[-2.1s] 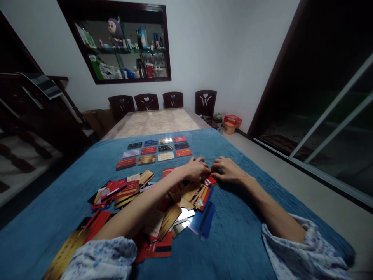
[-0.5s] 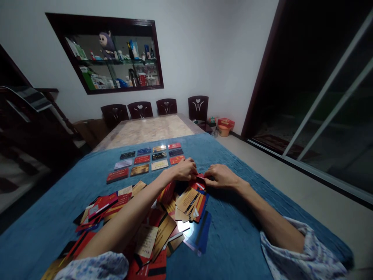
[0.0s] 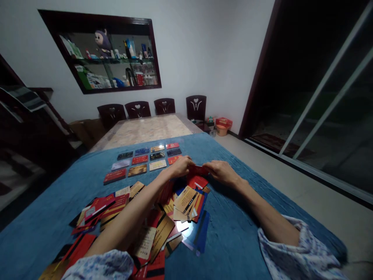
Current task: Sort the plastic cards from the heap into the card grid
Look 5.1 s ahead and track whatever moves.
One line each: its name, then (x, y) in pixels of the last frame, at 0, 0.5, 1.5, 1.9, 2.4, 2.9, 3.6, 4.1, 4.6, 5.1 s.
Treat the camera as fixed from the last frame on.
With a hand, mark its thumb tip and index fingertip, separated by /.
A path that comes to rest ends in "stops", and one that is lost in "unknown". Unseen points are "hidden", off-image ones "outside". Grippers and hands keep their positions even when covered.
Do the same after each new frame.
red card with round gold emblem: (198, 170) (199, 168) (200, 166) (199, 166) (198, 166) (195, 166) (182, 157) (176, 148) (173, 146) (172, 146)
left hand: (186, 169)/(195, 171) (187, 169)/(197, 165) (189, 168)/(194, 163) (188, 168)/(194, 162) (188, 173)/(192, 161) (187, 173)/(190, 164) (176, 164)/(177, 158) (171, 155)/(171, 151) (169, 151)/(169, 148) (168, 151)/(168, 150)
right hand: (206, 169)/(202, 169) (208, 166)/(203, 165) (208, 173)/(203, 164) (207, 171)/(202, 162) (206, 173)/(202, 162) (203, 171)/(199, 163) (190, 161)/(187, 157) (184, 152)/(182, 150) (180, 147)/(179, 147) (180, 147)/(178, 147)

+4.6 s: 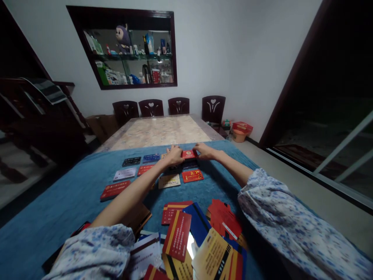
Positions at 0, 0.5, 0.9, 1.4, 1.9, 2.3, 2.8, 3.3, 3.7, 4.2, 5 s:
left hand: (183, 160)/(183, 156) (182, 159)/(182, 158) (182, 160)/(182, 159) (182, 159)/(182, 158) (179, 157)/(184, 155) (178, 164)/(183, 162) (175, 178)/(182, 176) (182, 203)/(187, 198) (191, 230)/(198, 226) (211, 274)/(207, 263) outside/(201, 270)
right hand: (197, 157)/(195, 155) (196, 156)/(194, 155) (196, 156)/(194, 157) (196, 157)/(193, 157) (195, 156)/(191, 151) (200, 159)/(194, 156) (203, 174)/(196, 172) (209, 196)/(202, 195) (213, 222)/(208, 222) (220, 246)/(211, 241) (223, 262)/(209, 244)

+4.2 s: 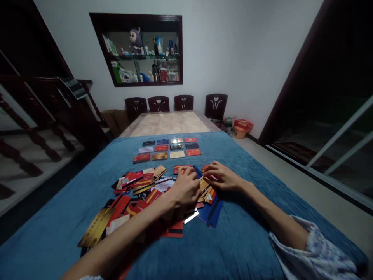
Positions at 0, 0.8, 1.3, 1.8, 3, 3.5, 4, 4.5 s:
gold card with black stripe: (203, 185) (202, 185) (202, 184) (200, 181) (197, 171) (196, 170) (194, 169) (190, 170)
left hand: (201, 190)/(200, 189) (201, 195)/(196, 192) (198, 193)/(193, 195) (193, 180)/(192, 186) (186, 179)/(193, 167) (186, 178)/(189, 165) (183, 175)/(189, 165) (180, 175)/(184, 169)
right hand: (207, 181)/(203, 180) (209, 189)/(202, 182) (209, 187)/(204, 184) (208, 175)/(205, 177) (206, 174)/(199, 166) (205, 174)/(198, 163) (203, 174)/(197, 163) (197, 174)/(193, 165)

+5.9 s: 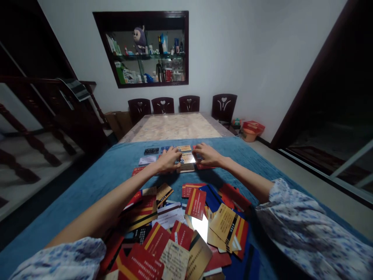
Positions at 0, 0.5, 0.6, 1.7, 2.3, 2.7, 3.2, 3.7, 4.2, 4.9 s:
gold card with black stripe: (187, 158) (185, 151) stops
left hand: (179, 165)/(180, 161) (178, 157)/(179, 154) (178, 156)/(179, 154) (176, 153)/(178, 152) (177, 153)/(179, 152) (177, 151)/(179, 147) (170, 157)/(174, 155) (157, 174)/(160, 172) (143, 195)/(146, 193) (148, 224)/(151, 207)
right hand: (197, 162)/(194, 158) (193, 156)/(192, 153) (193, 155)/(191, 152) (190, 152)/(188, 149) (190, 150)/(189, 150) (189, 149)/(188, 146) (188, 157)/(185, 155) (179, 173)/(174, 170) (161, 199)/(157, 196) (158, 217)/(155, 207)

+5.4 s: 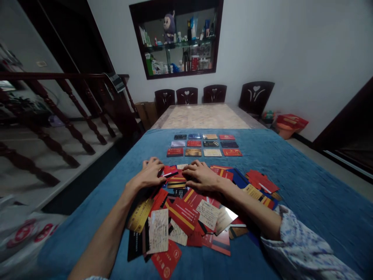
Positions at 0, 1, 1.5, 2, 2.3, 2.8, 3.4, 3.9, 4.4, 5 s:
red card with gold lettering: (169, 171) (176, 175) (180, 174) (180, 172) (180, 171) (180, 169) (180, 168) (179, 167) (180, 165) (185, 162)
left hand: (165, 178)/(165, 172) (174, 182)/(173, 182) (175, 176)/(175, 182) (172, 170)/(172, 176) (170, 170)/(175, 172) (171, 171)/(178, 166) (171, 170)/(176, 166) (172, 173)/(176, 162) (172, 172)/(176, 161) (175, 169)/(180, 157)
right hand: (185, 185)/(182, 177) (184, 182)/(181, 176) (185, 173)/(182, 173) (186, 170)/(184, 170) (189, 169)/(184, 165) (191, 171)/(183, 164) (192, 173)/(183, 162) (191, 170)/(185, 158) (190, 169)/(185, 157) (192, 166)/(187, 155)

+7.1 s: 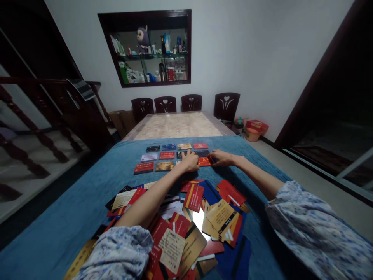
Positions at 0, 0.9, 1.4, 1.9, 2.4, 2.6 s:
left hand: (197, 166)/(197, 165) (197, 167)/(199, 165) (195, 169)/(198, 166) (182, 176)/(185, 173) (165, 186)/(170, 182) (160, 192)/(166, 188)
right hand: (212, 165)/(210, 162) (213, 165)/(212, 164) (214, 165)/(210, 162) (211, 165)/(205, 160) (196, 174)/(191, 172) (190, 180)/(185, 178)

